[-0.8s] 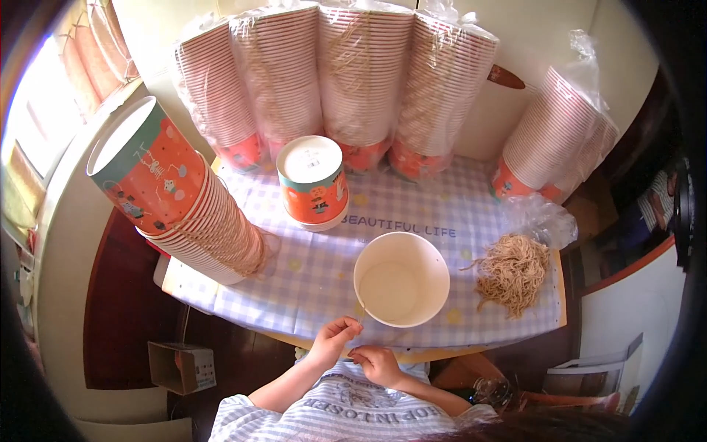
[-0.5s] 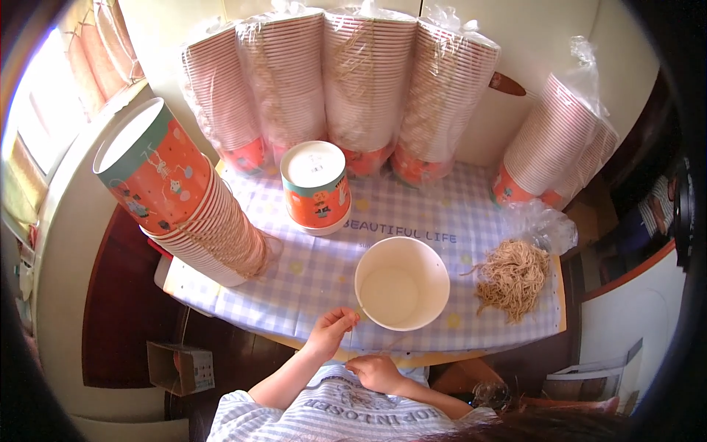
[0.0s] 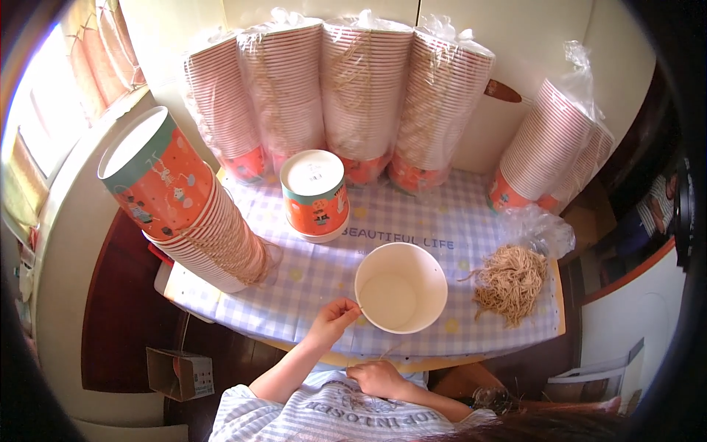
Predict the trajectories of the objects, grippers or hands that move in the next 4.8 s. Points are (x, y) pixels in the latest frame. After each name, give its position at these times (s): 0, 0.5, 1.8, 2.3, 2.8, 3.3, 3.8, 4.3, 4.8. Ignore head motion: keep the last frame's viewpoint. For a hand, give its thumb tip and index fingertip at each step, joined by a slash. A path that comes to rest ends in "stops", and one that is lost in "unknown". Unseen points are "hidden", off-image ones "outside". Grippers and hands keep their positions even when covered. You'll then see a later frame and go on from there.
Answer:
piece of tan twine: (378, 337) (360, 324) (439, 303) (431, 300) (422, 296) (417, 277) (417, 272) (420, 269) (420, 267)
left hand: (358, 310)/(359, 311) (345, 300)/(348, 295) (411, 317)/(421, 305) (415, 315)/(418, 303) (401, 305)/(399, 298) (380, 282)/(374, 270) (377, 268)/(383, 263) stops
right hand: (356, 377)/(351, 376) (369, 378)/(367, 374) (505, 263)/(495, 263) (491, 251)/(480, 254) (476, 251)/(465, 256) (389, 285)/(387, 278) (396, 273)/(396, 269) (400, 273)/(400, 273) (400, 273)/(401, 273)

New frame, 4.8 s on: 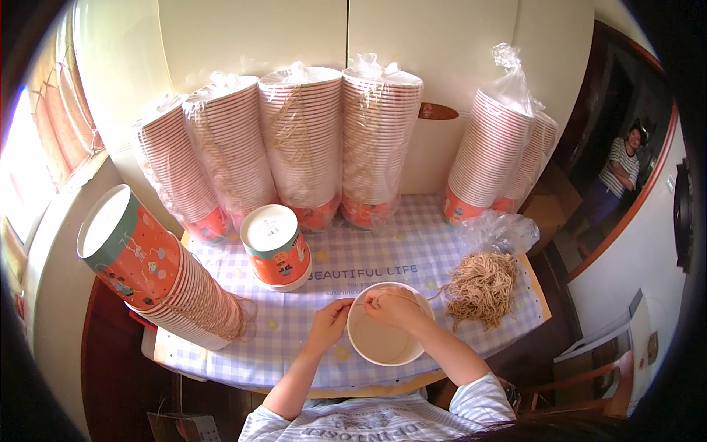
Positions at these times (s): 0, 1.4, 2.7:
left hand: (348, 307)/(354, 301) (344, 331)/(345, 327) (351, 315)/(353, 312)
right hand: (368, 306)/(369, 305) (359, 325)/(355, 321) (362, 318)/(356, 311)

